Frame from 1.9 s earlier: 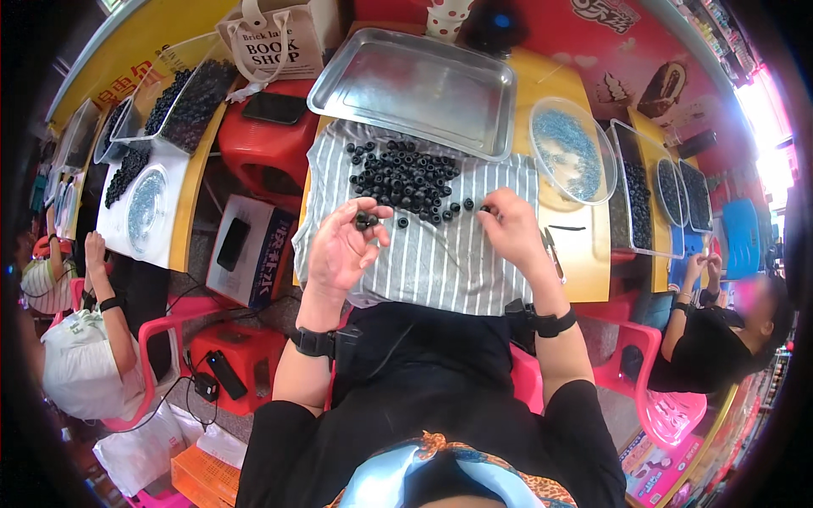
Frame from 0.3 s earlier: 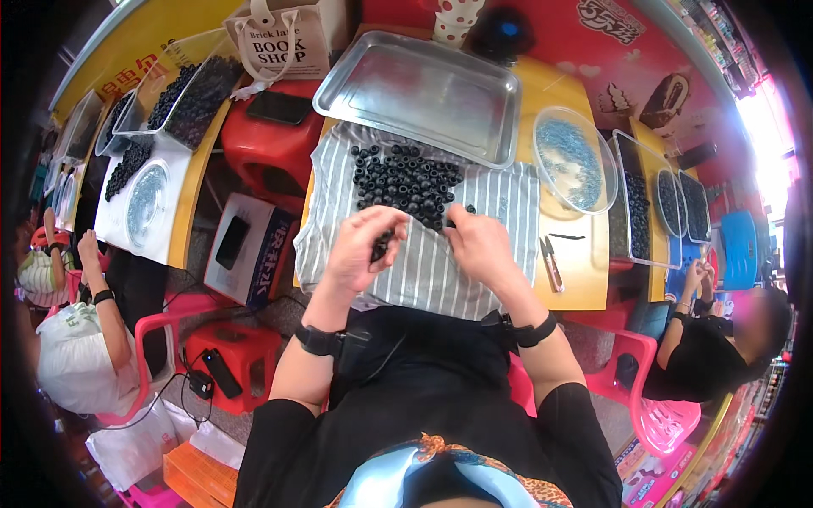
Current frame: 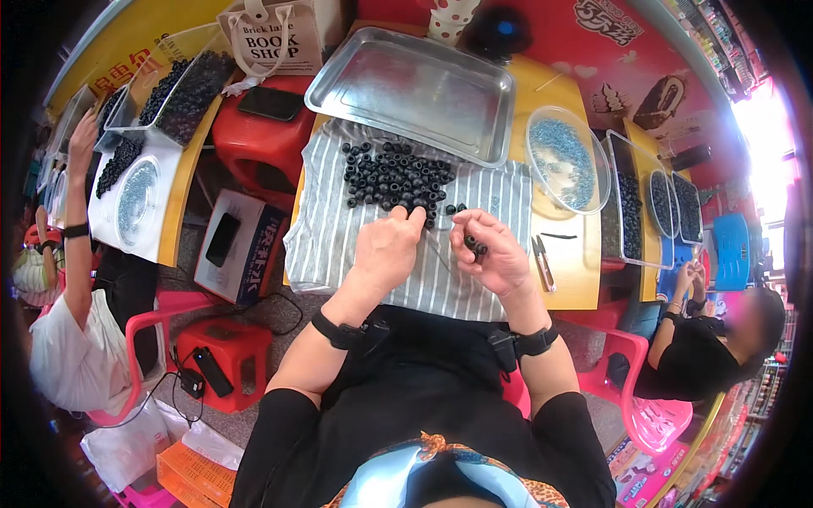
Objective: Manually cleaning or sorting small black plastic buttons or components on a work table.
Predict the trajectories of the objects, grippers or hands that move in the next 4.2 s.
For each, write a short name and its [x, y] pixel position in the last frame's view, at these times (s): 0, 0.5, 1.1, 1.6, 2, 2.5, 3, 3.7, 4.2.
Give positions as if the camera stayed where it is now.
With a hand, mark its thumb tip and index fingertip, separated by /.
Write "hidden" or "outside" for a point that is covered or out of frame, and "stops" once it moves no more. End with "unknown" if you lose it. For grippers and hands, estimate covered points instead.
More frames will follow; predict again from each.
handful of black buttons: hidden hidden hidden hidden [366, 260] [377, 254] [388, 248] [447, 250] [536, 269]
small bunch of black buttons: [475, 245] hidden hidden [485, 221] [477, 217] [468, 211] [460, 206] hidden hidden
left hand: [407, 229]/[417, 216] [390, 216]/[397, 219] [404, 225]/[406, 213] [416, 252]/[410, 245] [374, 234]/[382, 238] [396, 223]/[388, 224] [371, 210]/[407, 216] [419, 237]/[463, 211] [331, 243]/[383, 207]
right hand: [470, 221]/[457, 222] [425, 230]/[436, 230] [442, 216]/[440, 213] [480, 195]/[471, 193] [441, 199]/[439, 185] [465, 205]/[459, 206] [448, 210]/[443, 198] [471, 216]/[452, 216] [558, 244]/[550, 244]

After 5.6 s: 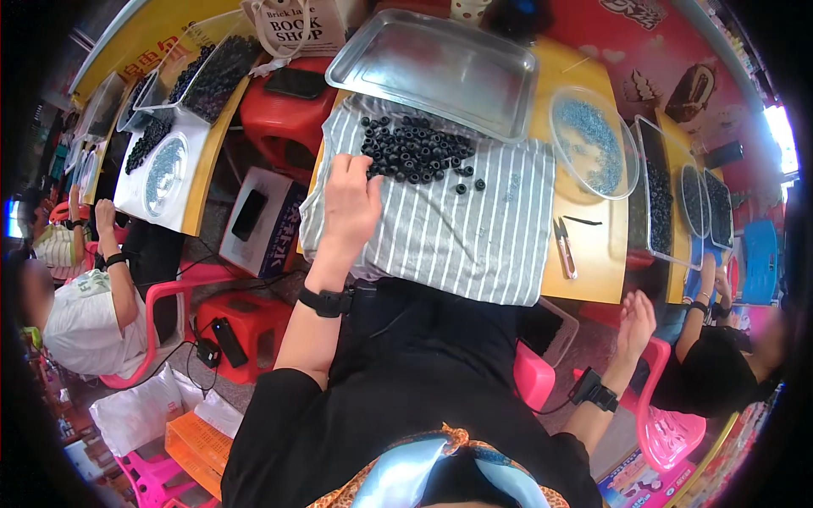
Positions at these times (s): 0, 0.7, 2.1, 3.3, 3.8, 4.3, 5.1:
handful of black buttons: hidden [383, 213] hidden [380, 211] hidden hidden [417, 234]
left hand: [376, 180]/[372, 165] [379, 197]/[398, 196] [408, 202]/[407, 191] [393, 187]/[404, 186] [394, 187]/[396, 182] [405, 184]/[399, 172] [404, 191]/[438, 200]
right hand: [638, 300]/[636, 292] [472, 195]/[467, 182] [452, 182]/[453, 172] [479, 166]/[479, 153] [481, 161]/[486, 150] [478, 160]/[474, 163] [429, 221]/[424, 206]

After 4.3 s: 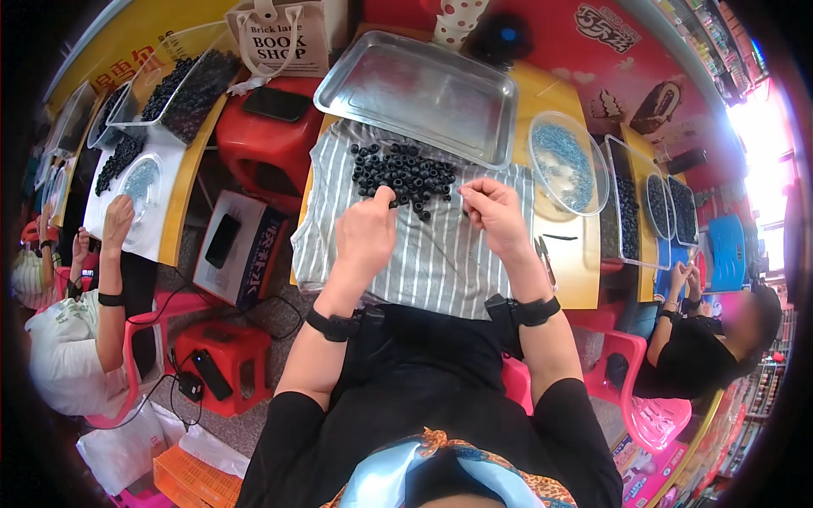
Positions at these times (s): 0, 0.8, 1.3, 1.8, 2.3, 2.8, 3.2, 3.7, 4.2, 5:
handful of black buttons: hidden [412, 261] [357, 248] [354, 244] [351, 241] [347, 237] [356, 250] [359, 244] [356, 245] hidden
left hand: [394, 211]/[388, 200] [395, 220]/[428, 227] [351, 222]/[364, 217] [360, 197]/[364, 184] [361, 211]/[359, 198] [370, 234]/[365, 221] [351, 223]/[370, 218] [344, 214]/[372, 216] [343, 218]/[365, 214] [438, 249]/[444, 247]
right hand: [465, 187]/[460, 189] [425, 249]/[420, 235] [413, 204]/[410, 202] [430, 197]/[425, 193] [422, 207]/[420, 203] [384, 200]/[390, 193] [424, 185]/[415, 186] [394, 186]/[395, 182] [396, 201]/[397, 195] [446, 232]/[424, 236]

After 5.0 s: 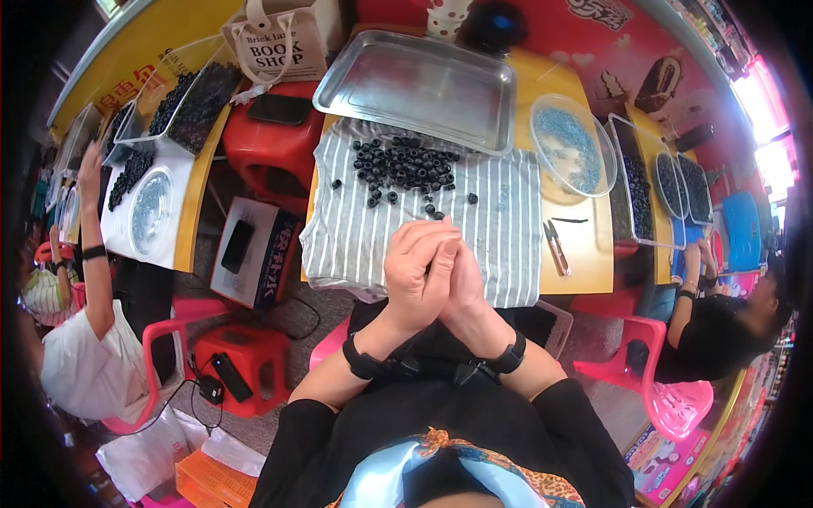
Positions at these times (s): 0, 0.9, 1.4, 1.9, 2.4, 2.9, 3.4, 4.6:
pile of black plastic buttons: [403, 166] [403, 166] [403, 166] [403, 166] [414, 166] [405, 178] stops
handful of black buttons: hidden [606, 317] [560, 334] hidden hidden hidden hidden hidden
left hand: [442, 237]/[449, 235] [346, 220]/[355, 217] [350, 221]/[355, 216] [381, 209]/[346, 167] [424, 216]/[415, 169] [414, 263]/[425, 215] [419, 262]/[422, 237] [422, 249]/[425, 241]
right hand: [452, 221]/[430, 226] [615, 301]/[609, 302] [569, 319]/[564, 324] [604, 312]/[605, 306] [498, 249]/[495, 220] [466, 218]/[459, 190] [525, 242]/[525, 233] [487, 211]/[480, 200]

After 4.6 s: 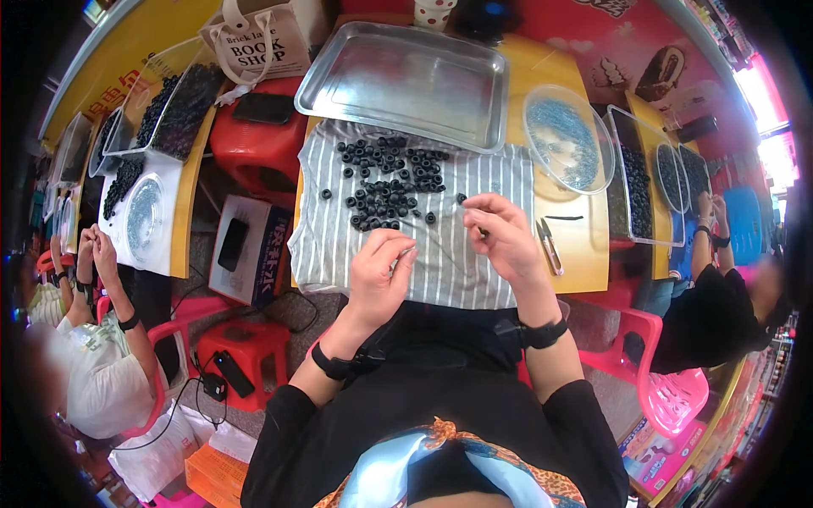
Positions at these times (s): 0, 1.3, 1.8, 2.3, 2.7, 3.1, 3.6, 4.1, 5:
small bunch of black buttons: [483, 230] hidden [591, 231] hidden hidden hidden hidden hidden hidden
single black button: hidden hidden hidden hidden hidden [440, 235] [439, 254] [436, 265] [427, 261]
left hand: [411, 252]/[413, 244] [406, 259]/[406, 254] [402, 251]/[401, 245] [423, 243]/[427, 234] [431, 227]/[427, 216] [437, 244]/[446, 226] [432, 256]/[437, 251] [424, 257]/[430, 253] [421, 260]/[432, 256]
right hand: [477, 212]/[470, 200] [432, 190]/[436, 184] [606, 230]/[589, 209] [590, 309]/[589, 310] [611, 278]/[612, 269] [477, 253]/[475, 240] [444, 261]/[442, 255] [453, 264]/[454, 264] [479, 257]/[481, 253]

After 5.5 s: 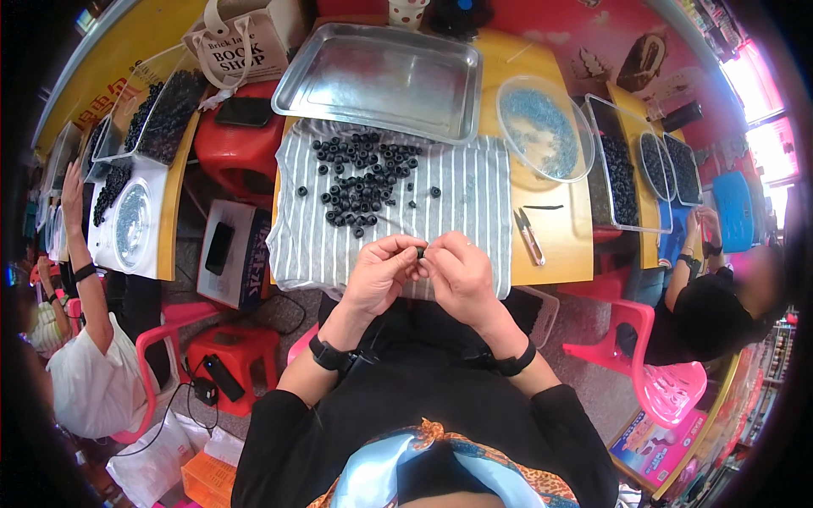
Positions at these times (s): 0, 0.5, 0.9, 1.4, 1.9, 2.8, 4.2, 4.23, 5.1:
single black button: [420, 251] [411, 249] [412, 240] [415, 243] [418, 250] [528, 178] hidden hidden hidden
left hand: [410, 249]/[423, 245] [400, 246]/[412, 238] [401, 240]/[413, 230] [406, 242]/[416, 233] [412, 250]/[420, 228] [407, 241]/[420, 217] [393, 235]/[410, 220] stops
right hand: [432, 258]/[433, 257] [417, 206]/[418, 201] [433, 225]/[429, 219] [425, 249]/[424, 246] [424, 258]/[423, 245] [520, 190]/[527, 179] [672, 213]/[664, 194] [673, 208]/[665, 196] [676, 193]/[675, 183]

